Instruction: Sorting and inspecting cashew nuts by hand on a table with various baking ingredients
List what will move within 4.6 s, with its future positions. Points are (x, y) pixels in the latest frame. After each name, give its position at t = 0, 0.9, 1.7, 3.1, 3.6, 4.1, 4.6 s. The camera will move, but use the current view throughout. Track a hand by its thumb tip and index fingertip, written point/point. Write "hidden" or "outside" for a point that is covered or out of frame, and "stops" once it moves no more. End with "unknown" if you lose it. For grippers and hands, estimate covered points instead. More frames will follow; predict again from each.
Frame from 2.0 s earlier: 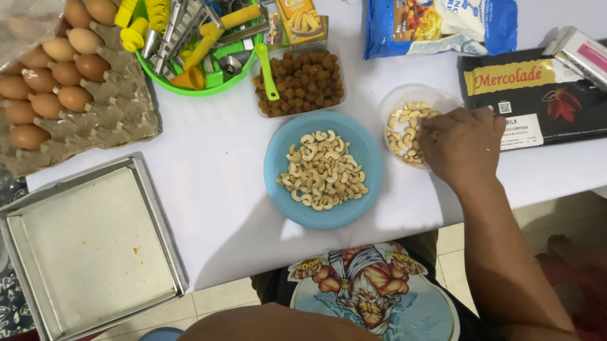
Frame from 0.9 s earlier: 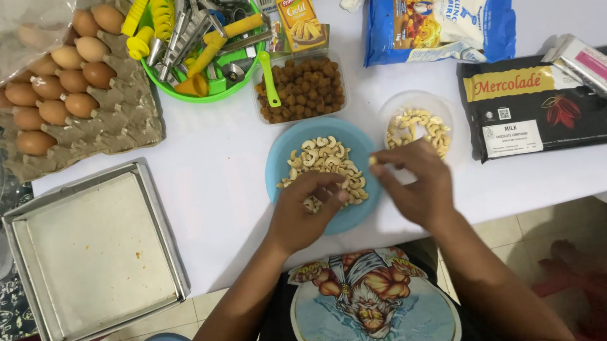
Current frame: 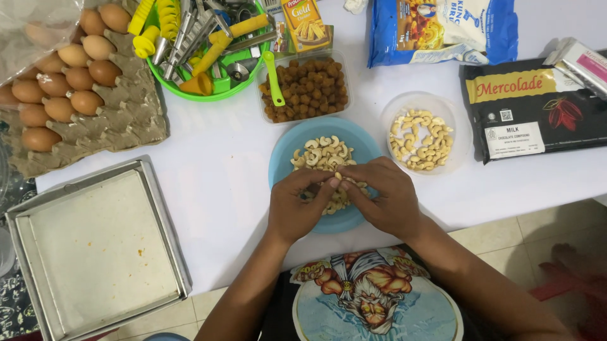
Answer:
right hand: (344, 181)/(337, 167) (344, 173)/(338, 166) (340, 175)/(337, 169) (342, 173)/(336, 169) (343, 173)/(336, 168) (340, 172)/(335, 166) (338, 170)/(336, 163)

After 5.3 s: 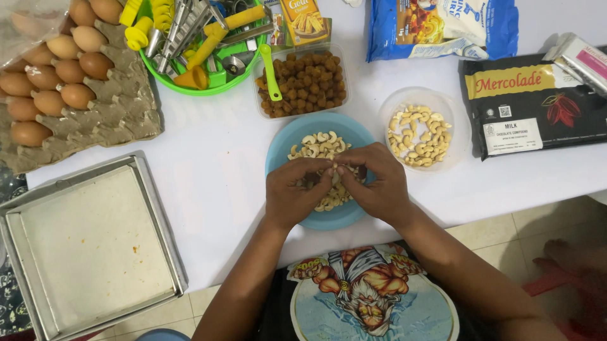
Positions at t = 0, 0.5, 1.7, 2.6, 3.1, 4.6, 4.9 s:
left hand: (330, 167)/(331, 157) (328, 165)/(331, 155) (328, 165)/(331, 158) (333, 173)/(331, 168) (328, 167)/(328, 161) (334, 176)/(331, 170) (335, 179)/(331, 171)
right hand: (338, 165)/(335, 155) (342, 164)/(337, 155) (337, 166)/(338, 157) (337, 169)/(339, 163) (336, 166)/(331, 160) (330, 172)/(336, 170) (334, 169)/(338, 170)

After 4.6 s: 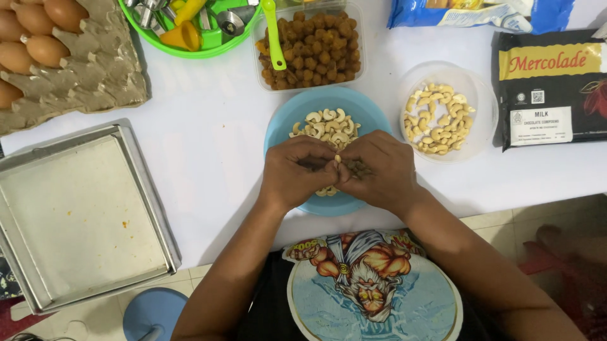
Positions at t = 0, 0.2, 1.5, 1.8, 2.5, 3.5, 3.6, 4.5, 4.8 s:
single cashew nut: (338, 158) (339, 157) (348, 152) (349, 150) (342, 152) (340, 157) stops
right hand: (334, 158)/(340, 156) (339, 155)/(343, 156) (347, 156)/(350, 152) (355, 157)/(355, 154) (346, 154)/(344, 150) (347, 158)/(342, 154) (347, 159)/(342, 154) (340, 158)/(341, 156) (345, 161)/(343, 157)

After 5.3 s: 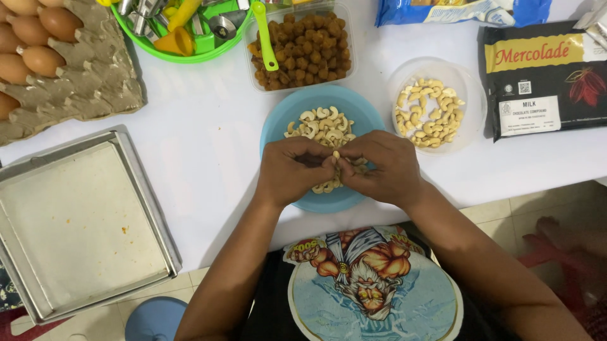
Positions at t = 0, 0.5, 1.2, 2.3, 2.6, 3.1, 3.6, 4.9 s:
right hand: (337, 156)/(337, 153) (334, 152)/(337, 149) (341, 154)/(341, 150) (343, 155)/(346, 150) (343, 154)/(346, 150) (344, 157)/(349, 151) (350, 156)/(348, 152) (342, 161)/(340, 158)

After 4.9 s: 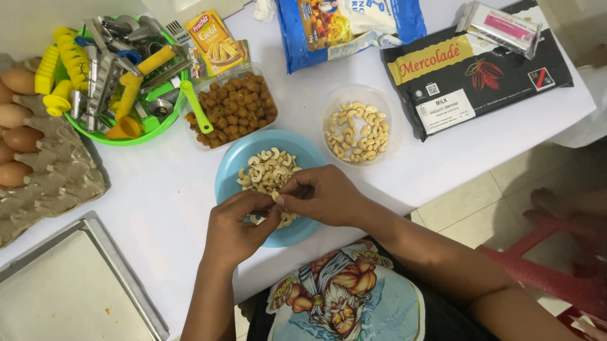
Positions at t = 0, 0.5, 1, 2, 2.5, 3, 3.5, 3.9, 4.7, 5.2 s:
single cashew nut: (275, 195) (276, 192) (279, 193) (278, 182) (276, 178) (268, 185) (266, 186) (272, 178) (274, 181) (281, 178)
left hand: (279, 206)/(274, 203) (279, 201)/(275, 201) (273, 194)/(277, 197) (279, 189)/(277, 184) (274, 181)/(272, 176) (265, 184)/(272, 184) (259, 179)/(260, 171) (275, 189)/(266, 183) (276, 189)/(270, 182) (278, 187)/(277, 175)
right hand: (280, 199)/(281, 195) (281, 194)/(282, 191) (282, 197)/(282, 193) (284, 179)/(282, 176) (284, 179)/(284, 173) (274, 185)/(274, 181) (268, 189)/(273, 191) (276, 181)/(279, 177) (277, 182)/(280, 174) (284, 179)/(285, 175)

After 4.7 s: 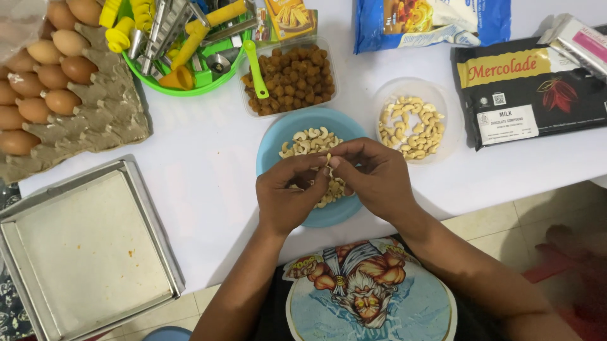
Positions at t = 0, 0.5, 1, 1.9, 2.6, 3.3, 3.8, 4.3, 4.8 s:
left hand: (327, 166)/(325, 158) (332, 164)/(335, 152) (332, 169)/(337, 156) (340, 168)/(337, 162) (331, 166)/(333, 160) (284, 152)/(286, 157) (311, 185)/(312, 149) (304, 165)/(311, 140) (307, 160)/(323, 142)
right hand: (331, 160)/(334, 153) (339, 158)/(340, 154) (339, 163)/(340, 161) (338, 164)/(340, 163) (335, 165)/(335, 162) (353, 149)/(345, 145) (332, 178)/(324, 149) (337, 160)/(323, 134) (370, 153)/(357, 132)

